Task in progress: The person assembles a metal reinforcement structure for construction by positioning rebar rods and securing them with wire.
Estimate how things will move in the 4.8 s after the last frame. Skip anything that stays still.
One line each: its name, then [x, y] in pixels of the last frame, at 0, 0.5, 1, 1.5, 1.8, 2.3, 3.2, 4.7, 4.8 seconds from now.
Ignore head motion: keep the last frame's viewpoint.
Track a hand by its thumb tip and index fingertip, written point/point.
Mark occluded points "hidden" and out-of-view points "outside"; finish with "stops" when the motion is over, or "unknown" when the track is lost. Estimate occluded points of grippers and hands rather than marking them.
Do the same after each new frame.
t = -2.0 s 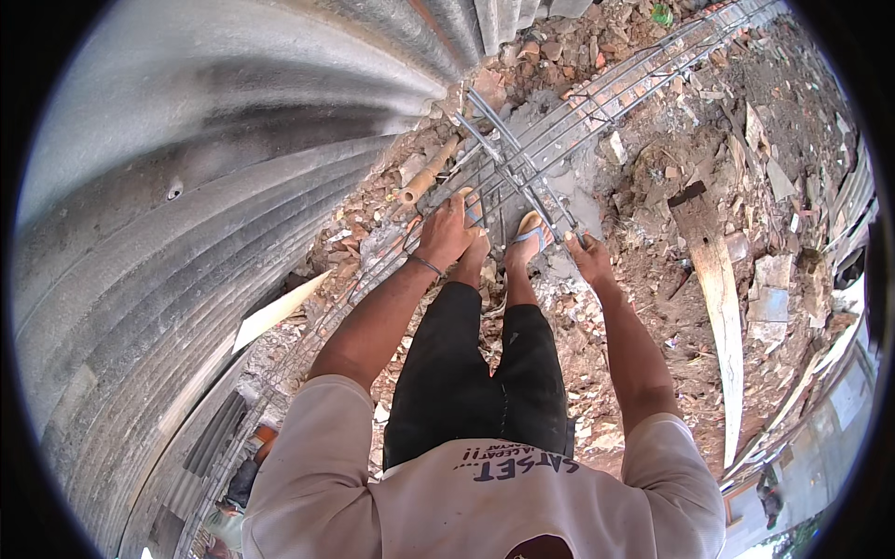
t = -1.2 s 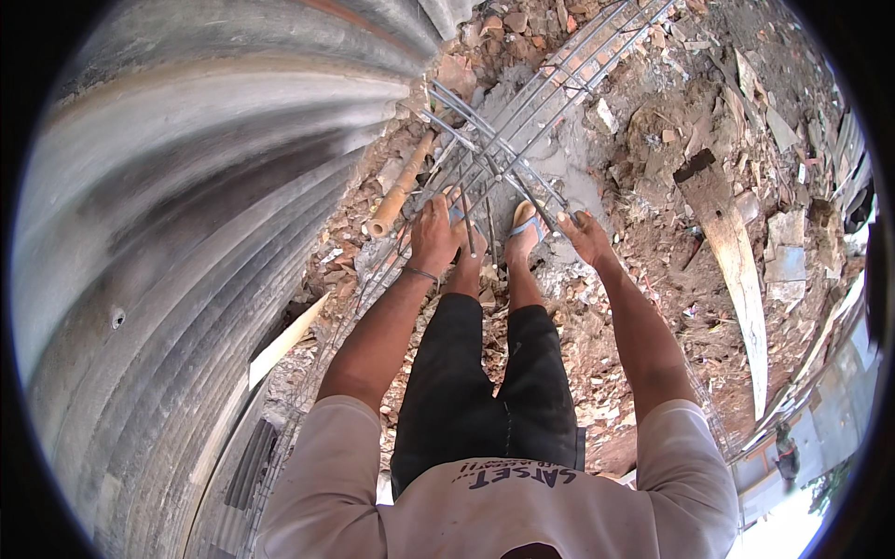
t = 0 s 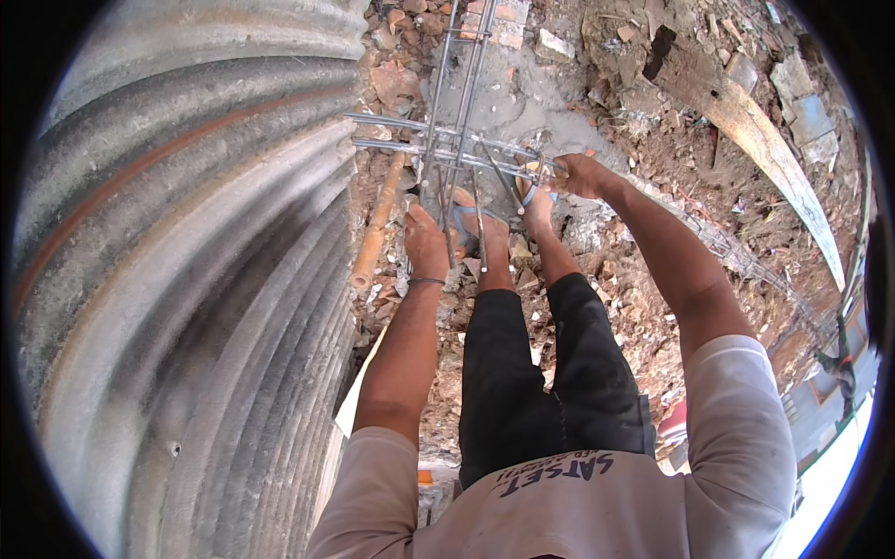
long steel rebar cage: [447, 119] [446, 118] [443, 112] [447, 114] [444, 118] [448, 121] [442, 123] [430, 163] [431, 158]
left hand: [445, 227]/[419, 209] [446, 227]/[418, 207] [439, 218]/[410, 197] [439, 215]/[417, 199] [433, 210]/[417, 193] [438, 210]/[420, 194] [440, 213]/[419, 197] [449, 235]/[406, 216] [448, 231]/[408, 211]
right hand: [544, 194]/[553, 178] [545, 186]/[563, 173] [543, 183]/[563, 169] [546, 181]/[563, 168] [540, 181]/[559, 166] [540, 183]/[559, 167] [538, 183]/[555, 164] [553, 180]/[564, 147] [556, 180]/[566, 148]

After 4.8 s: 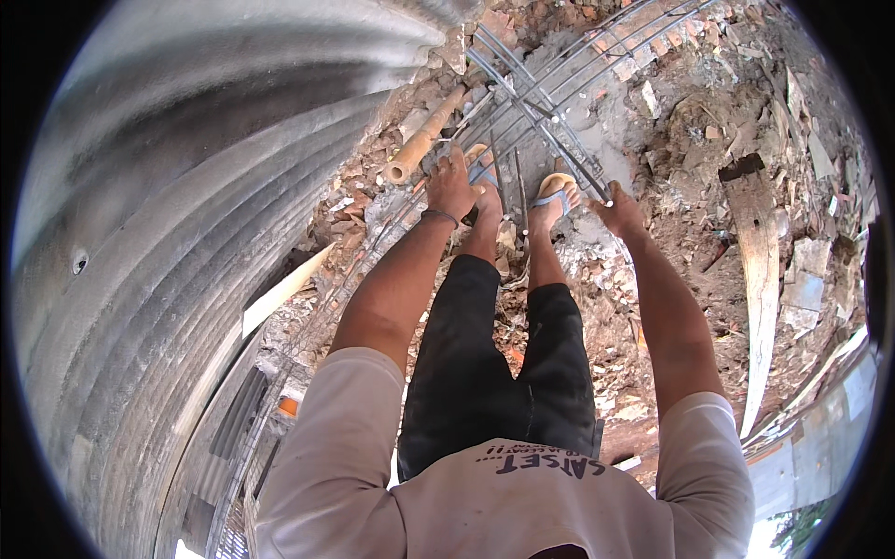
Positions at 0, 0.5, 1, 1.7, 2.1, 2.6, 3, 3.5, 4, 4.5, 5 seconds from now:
long steel rebar cage: [503, 116] [509, 119] [507, 125] [537, 144] [561, 153] [468, 76] outside [399, 75] [531, 183] [541, 172] [509, 194]
steel rebar cage: [585, 170] [587, 179] [583, 189] [610, 229] [636, 265] [668, 297] [656, 312] [664, 284] [634, 277] [615, 264] [614, 272]
left hand: [474, 186]/[450, 146] [463, 198]/[447, 160] [459, 208]/[440, 170] [447, 264]/[424, 213] [434, 315]/[403, 250] [322, 345]/[255, 251] [206, 313]/[134, 210] [279, 352]/[203, 252] [431, 338]/[382, 256] [459, 315]/[417, 248] [455, 315]/[407, 256]
right hand: [590, 203]/[611, 184] [587, 212]/[607, 199] [584, 219]/[605, 206] [615, 269]/[639, 252] [633, 308]/[662, 285] [660, 346]/[694, 321] [648, 362]/[686, 340] [659, 337]/[692, 314] [635, 323]/[664, 302] [615, 303]/[645, 285] [612, 311]/[641, 289]

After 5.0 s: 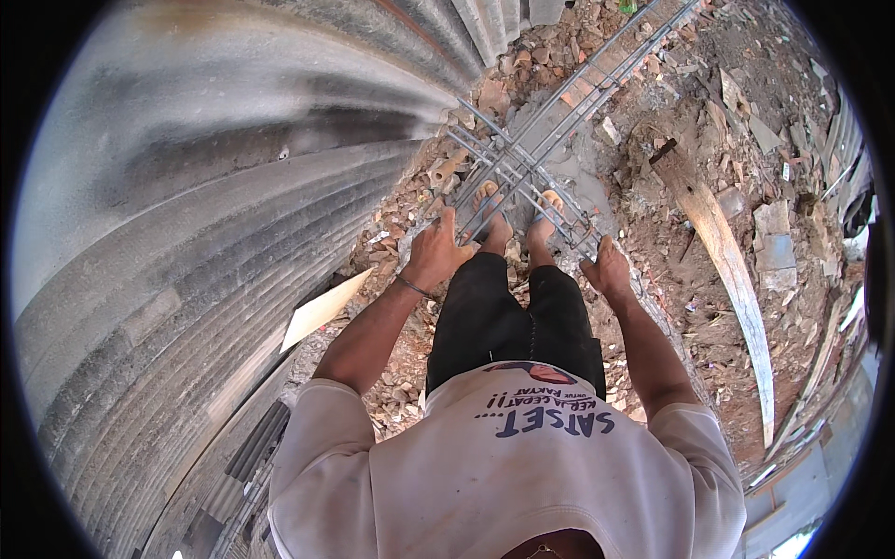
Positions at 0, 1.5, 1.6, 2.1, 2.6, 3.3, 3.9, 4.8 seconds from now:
long steel rebar cage: [501, 175] [487, 196] [477, 202] [512, 189] [508, 202] stops
steel rebar cage: [582, 235] [607, 231] [599, 229] [608, 233] [592, 240] stops
left hand: [477, 246]/[448, 213] [475, 211]/[460, 195] [475, 208]/[459, 194] [491, 171]/[489, 176] [495, 182]/[508, 196] [489, 172]/[496, 167] stops
right hand: [585, 262]/[604, 244] [603, 257]/[622, 233] [599, 255]/[615, 234] [603, 261]/[619, 242] [595, 269]/[611, 250] stops

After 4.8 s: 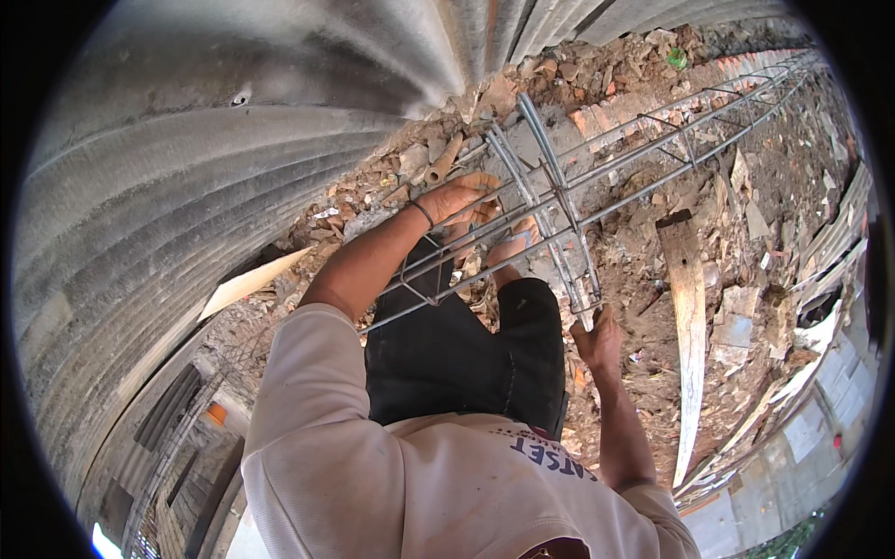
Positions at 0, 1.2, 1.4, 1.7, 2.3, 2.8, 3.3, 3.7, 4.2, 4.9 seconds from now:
long steel rebar cage: [506, 224] [508, 218] [507, 215] [506, 218] [507, 218] [506, 216] [505, 208] [502, 213] [494, 217] [491, 214]
left hand: [489, 194]/[498, 187] [488, 189]/[496, 182] [487, 190]/[495, 182] [486, 191]/[499, 184] [487, 191]/[498, 187] [499, 168]/[510, 179] [526, 169]/[507, 192] [527, 158]/[512, 188] [523, 162]/[510, 188] [523, 164]/[505, 195]
right hand: [576, 327]/[599, 313] [577, 325]/[598, 313] [579, 324]/[598, 315] [580, 322]/[599, 316] [576, 319]/[595, 309] [577, 320]/[597, 314] [574, 318]/[593, 310] [568, 317]/[587, 308] [565, 327]/[584, 315] [558, 322]/[579, 311]

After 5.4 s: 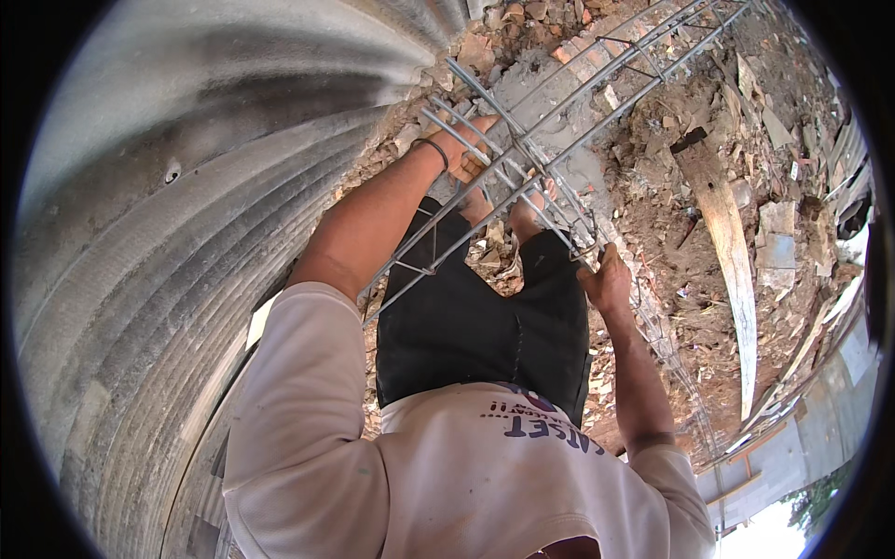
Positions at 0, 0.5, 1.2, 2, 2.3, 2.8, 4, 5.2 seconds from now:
long steel rebar cage: [482, 179] [364, 166] [331, 172] [371, 144] [373, 152] [452, 106] [461, 137] [381, 224]
steel rebar cage: [587, 240] [581, 227] [578, 217] [569, 203] [576, 204] [580, 201] [574, 206] [522, 194]
left hand: [498, 115]/[493, 133] [454, 192]/[444, 196] [464, 184]/[458, 205] [465, 174]/[458, 191] [469, 171]/[459, 190] [456, 162]/[448, 183] [466, 176]/[454, 190] [461, 155]/[457, 152]
right hand: [582, 271]/[603, 255] [585, 257]/[603, 242] [593, 248]/[610, 234] [582, 236]/[598, 217] [589, 235]/[605, 220] [584, 234]/[602, 217] [577, 233]/[592, 214] [560, 191]/[572, 184]

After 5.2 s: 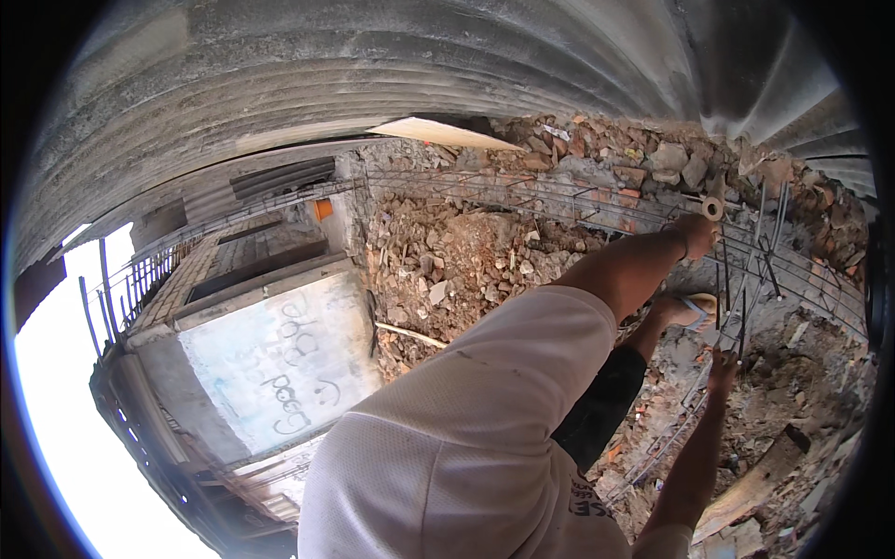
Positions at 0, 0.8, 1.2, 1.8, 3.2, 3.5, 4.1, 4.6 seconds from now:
long steel rebar cage: [657, 228] [784, 244] [764, 238] [229, 427] stops
steel rebar cage: [727, 342] [744, 314] [760, 322] [595, 451] stops
left hand: [715, 242]/[713, 235] [707, 227]/[702, 220] [680, 237]/[670, 225] [581, 264]/[583, 253] [561, 285]/[566, 294] [564, 384]/[560, 381] [440, 316]/[452, 327] [378, 283]/[391, 293]
right hand: [716, 348]/[724, 353] [715, 331]/[723, 329] [732, 333]/[742, 329] [777, 405]/[782, 397] [800, 427]/[806, 417] [814, 381]/[816, 365] [753, 324]/[749, 289] [606, 308]/[613, 293]

